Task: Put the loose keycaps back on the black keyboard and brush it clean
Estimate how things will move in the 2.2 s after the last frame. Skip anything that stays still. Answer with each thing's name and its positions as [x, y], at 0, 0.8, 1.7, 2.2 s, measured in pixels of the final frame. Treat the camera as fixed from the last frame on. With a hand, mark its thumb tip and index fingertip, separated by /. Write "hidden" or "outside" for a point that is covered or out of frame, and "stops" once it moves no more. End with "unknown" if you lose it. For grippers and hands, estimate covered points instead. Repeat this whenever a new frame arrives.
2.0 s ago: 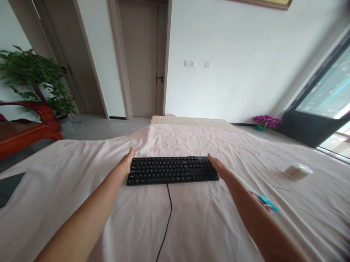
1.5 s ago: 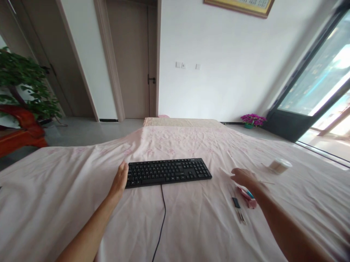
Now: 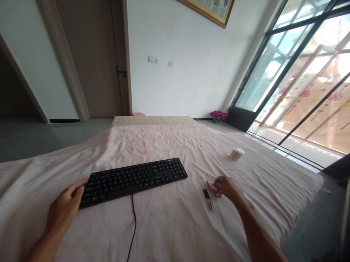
white brush with teal bristles: [206, 168] [207, 163] [184, 167] hidden
right hand: [217, 180]/[217, 184] [211, 165]/[209, 161] [190, 163]/[190, 168] unknown

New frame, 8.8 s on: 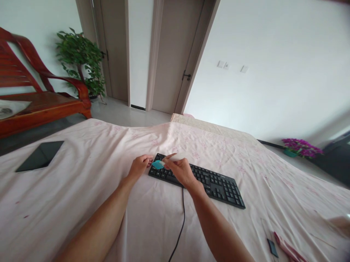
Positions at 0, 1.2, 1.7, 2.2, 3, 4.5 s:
white brush with teal bristles: [167, 161] [174, 159] [179, 164] [167, 155] [187, 159] hidden
right hand: [167, 160]/[164, 165] [173, 156]/[174, 163] [178, 161]/[182, 166] [165, 154]/[166, 158] [187, 159]/[189, 162] unknown

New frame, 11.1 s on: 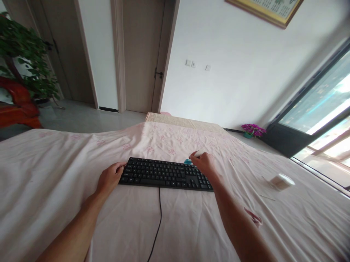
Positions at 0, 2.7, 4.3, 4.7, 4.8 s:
white brush with teal bristles: hidden [169, 151] [151, 162] [158, 166] [161, 168]

